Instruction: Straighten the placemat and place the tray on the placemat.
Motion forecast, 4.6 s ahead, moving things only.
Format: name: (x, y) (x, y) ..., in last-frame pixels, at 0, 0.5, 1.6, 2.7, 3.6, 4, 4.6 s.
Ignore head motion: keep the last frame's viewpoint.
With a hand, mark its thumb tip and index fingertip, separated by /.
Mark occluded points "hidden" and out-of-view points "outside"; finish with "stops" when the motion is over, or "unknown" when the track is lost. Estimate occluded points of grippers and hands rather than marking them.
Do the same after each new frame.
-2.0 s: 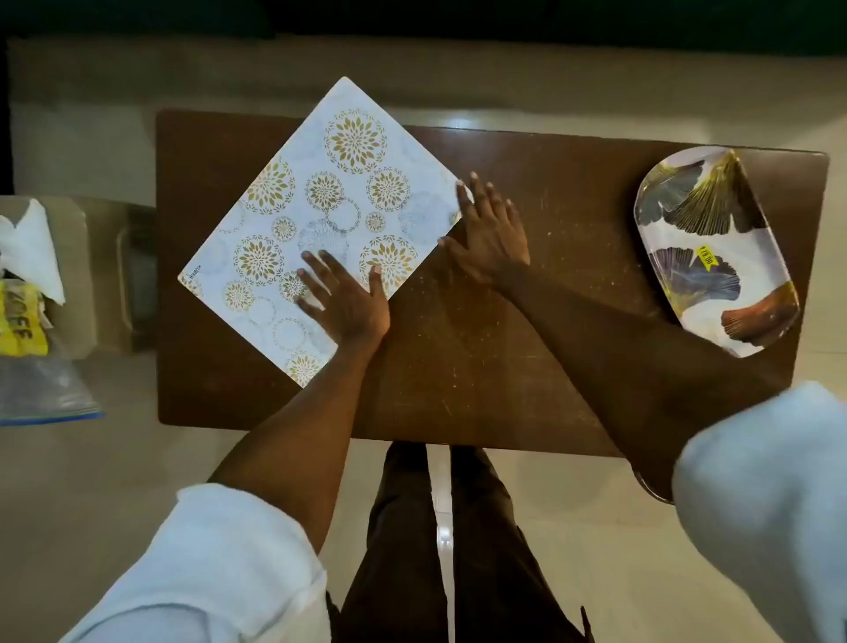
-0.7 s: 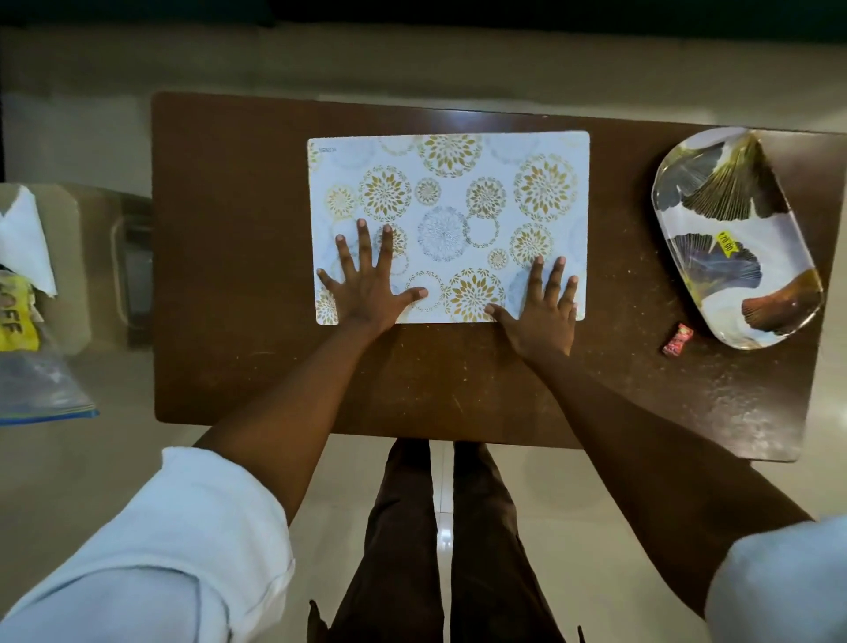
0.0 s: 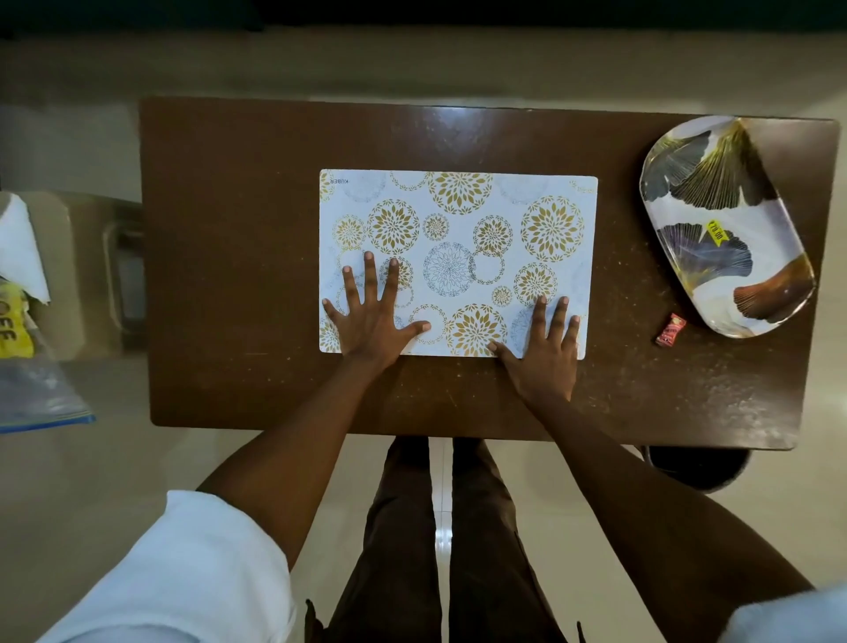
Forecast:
tray with ginkgo leaf print: (727, 225) (727, 225) (727, 225) (737, 228) (714, 233) (730, 228) (582, 102)
left hand: (431, 323)/(389, 262) (412, 312)/(366, 251) (395, 312)/(353, 237) (716, 180)/(693, 80) (672, 146)/(660, 139) (668, 146)/(662, 139) (442, 75)/(446, 65)
right hand: (492, 340)/(546, 300) (508, 327)/(562, 285) (512, 308)/(564, 247) (778, 285)/outside (777, 319)/(772, 322) (805, 313)/(795, 316) (710, 140)/(707, 140)

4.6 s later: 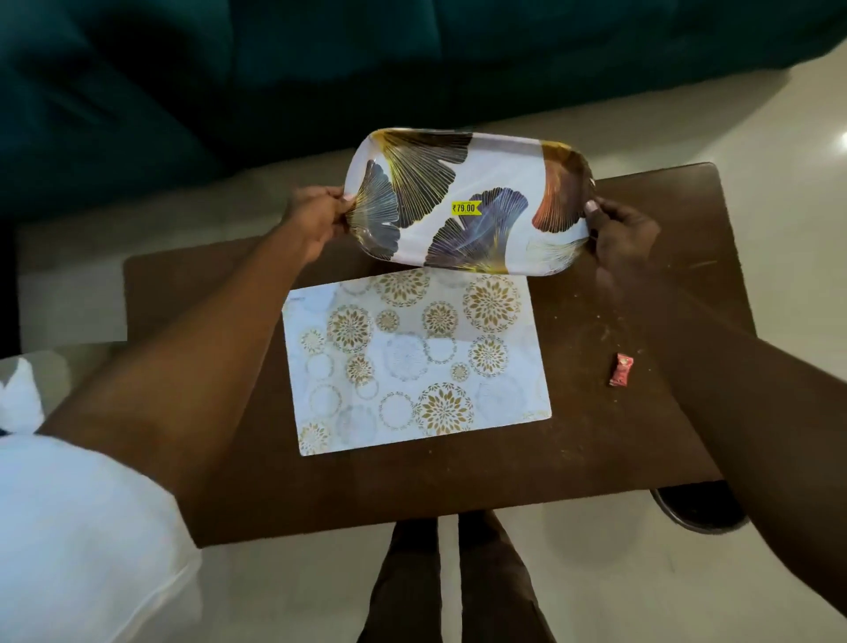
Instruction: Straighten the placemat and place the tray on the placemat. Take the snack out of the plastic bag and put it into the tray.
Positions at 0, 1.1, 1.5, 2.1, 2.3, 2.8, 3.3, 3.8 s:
tray with ginkgo leaf print: (470, 202) (411, 354) (413, 353) (415, 351) (415, 351) (407, 359) stops
left hand: (352, 204)/(353, 197) (316, 375)/(311, 368) (318, 375)/(313, 367) (320, 376)/(314, 368) (320, 377)/(315, 369) (318, 347)/(294, 336) outside unknown
right hand: (586, 210)/(587, 208) (507, 339)/(509, 335) (509, 333)/(511, 329) (508, 331)/(510, 327) (508, 332)/(511, 328) (503, 322)/(527, 313) outside unknown

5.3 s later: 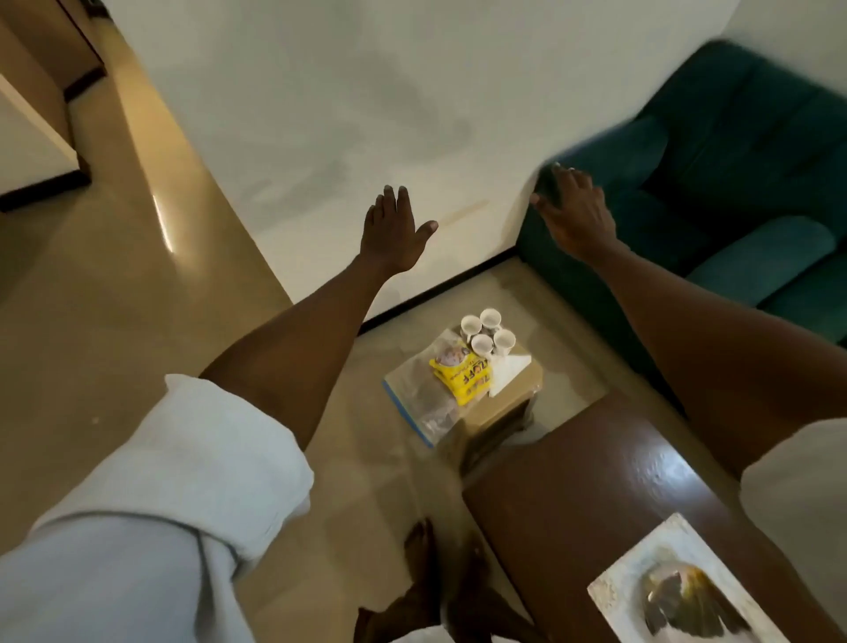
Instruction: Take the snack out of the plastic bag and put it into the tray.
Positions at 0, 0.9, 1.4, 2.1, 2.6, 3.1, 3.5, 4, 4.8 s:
clear zip bag with blue seal: (437, 386) (437, 386) (432, 376) (445, 259) (637, 206) outside outside outside outside
yellow snack packets: (461, 373) (461, 373) (461, 373) (443, 291) (606, 264) outside outside outside outside
left hand: (430, 231)/(395, 202) (422, 403)/(391, 398) (406, 398)/(409, 401) (477, 208)/(473, 217) (749, 116)/(712, 136) outside outside outside outside
right hand: (530, 203)/(554, 176) (444, 400)/(449, 369) (441, 383)/(444, 358) (463, 219)/(462, 224) (693, 135)/(685, 147) outside outside outside outside

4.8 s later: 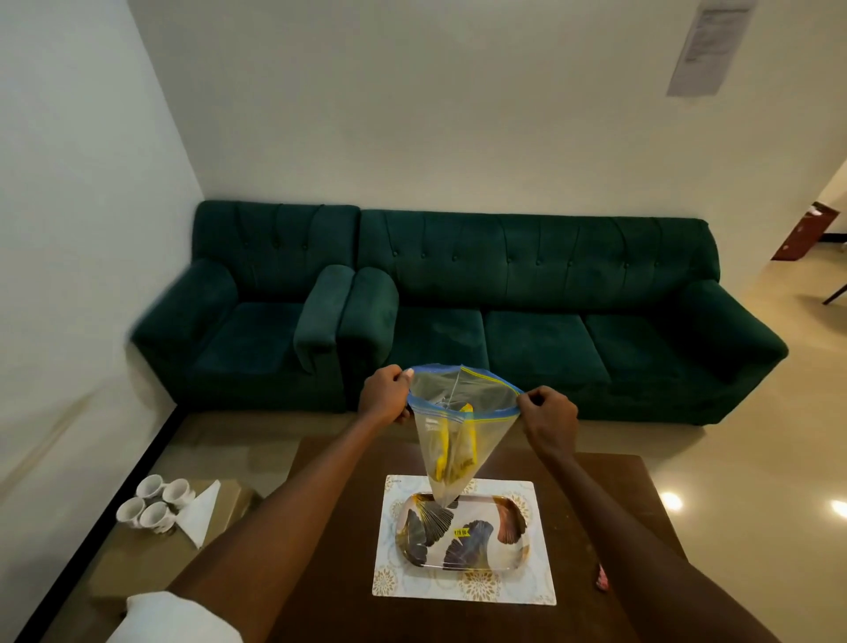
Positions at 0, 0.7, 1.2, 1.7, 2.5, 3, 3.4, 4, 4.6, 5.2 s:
clear zip bag with blue seal: (458, 427) (453, 440) (472, 445) (486, 463) (449, 527) (401, 517) (375, 525) (382, 502) (412, 436) (422, 366)
yellow snack packets: (454, 445) (435, 469) (458, 481) (470, 487) (458, 447) (468, 420) (447, 517) (424, 484) (434, 517) (434, 517)
left hand: (408, 371)/(404, 392) (430, 376)/(426, 395) (454, 386)/(442, 409) (471, 398)/(464, 423) (431, 447)/(429, 468) (379, 469)/(374, 488) (348, 491)/(347, 511) (357, 471)/(352, 485) (398, 359)/(411, 371) (378, 257)/(416, 279)
right hand: (524, 399)/(522, 405) (507, 380)/(509, 393) (464, 427)/(470, 424) (474, 442)/(476, 441) (452, 432)/(471, 433) (479, 420)/(492, 424) (449, 512)/(468, 514) (429, 492)/(428, 494) (441, 396)/(431, 365) (471, 331)/(469, 330)

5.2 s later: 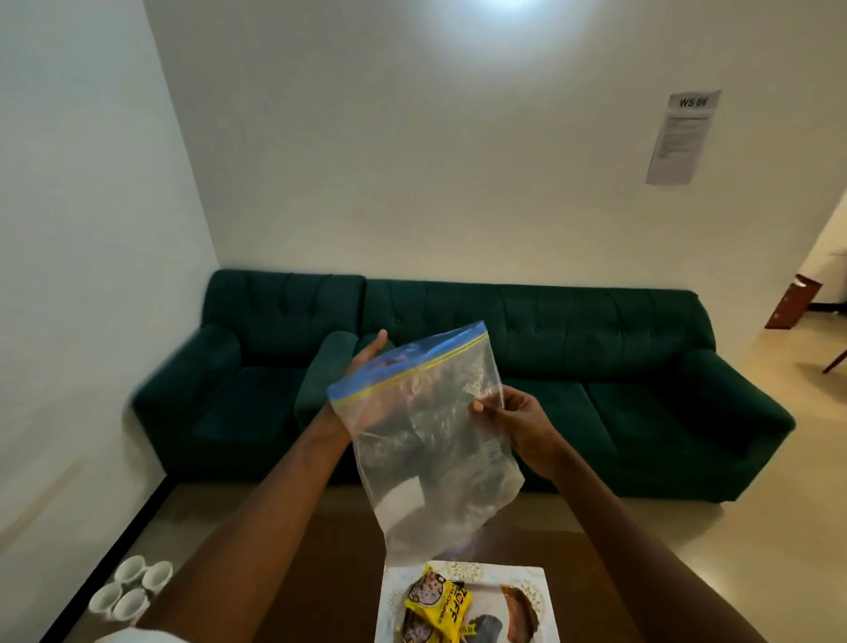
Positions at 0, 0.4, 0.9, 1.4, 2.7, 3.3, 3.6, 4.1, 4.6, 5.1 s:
clear zip bag with blue seal: (427, 441) (448, 400) (455, 397) (452, 418) (442, 436) (446, 441) (444, 446) (451, 447) (454, 436) (447, 437)
left hand: (389, 337)/(424, 357) (397, 384)/(390, 384) (374, 375)/(388, 380) (372, 356)/(383, 366) (405, 428)/(383, 420) (409, 426)/(406, 410) (404, 421)/(400, 412) (439, 394)/(431, 383) (449, 422)/(442, 412) (433, 428)/(429, 416)
right hand: (476, 407)/(474, 407) (494, 381)/(495, 386) (508, 371)/(511, 394) (503, 391)/(504, 409) (493, 431)/(505, 418) (510, 418)/(508, 411) (503, 428)/(502, 420) (450, 437)/(447, 421) (459, 418)/(457, 411) (464, 432)/(460, 415)

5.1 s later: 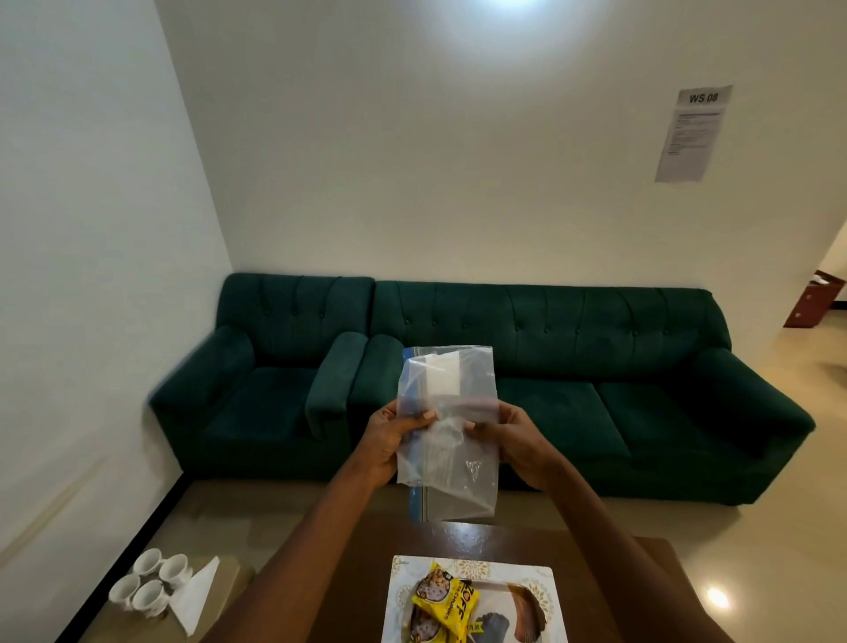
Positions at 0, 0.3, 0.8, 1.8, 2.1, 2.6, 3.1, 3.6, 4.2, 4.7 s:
clear zip bag with blue seal: (449, 432) (457, 434) (461, 416) (466, 460) (453, 454) (632, 599) outside outside outside hidden
left hand: (434, 423)/(431, 412) (430, 436)/(438, 425) (407, 432)/(444, 441) (462, 440)/(460, 441) (437, 423)/(435, 433) (626, 606)/(615, 593) outside outside outside (534, 566)/(542, 563)
right hand: (465, 427)/(461, 411) (473, 436)/(463, 420) (493, 438)/(480, 418) (476, 440)/(482, 433) (460, 439)/(465, 427) (652, 600)/(659, 585) outside outside outside (641, 589)/(639, 581)

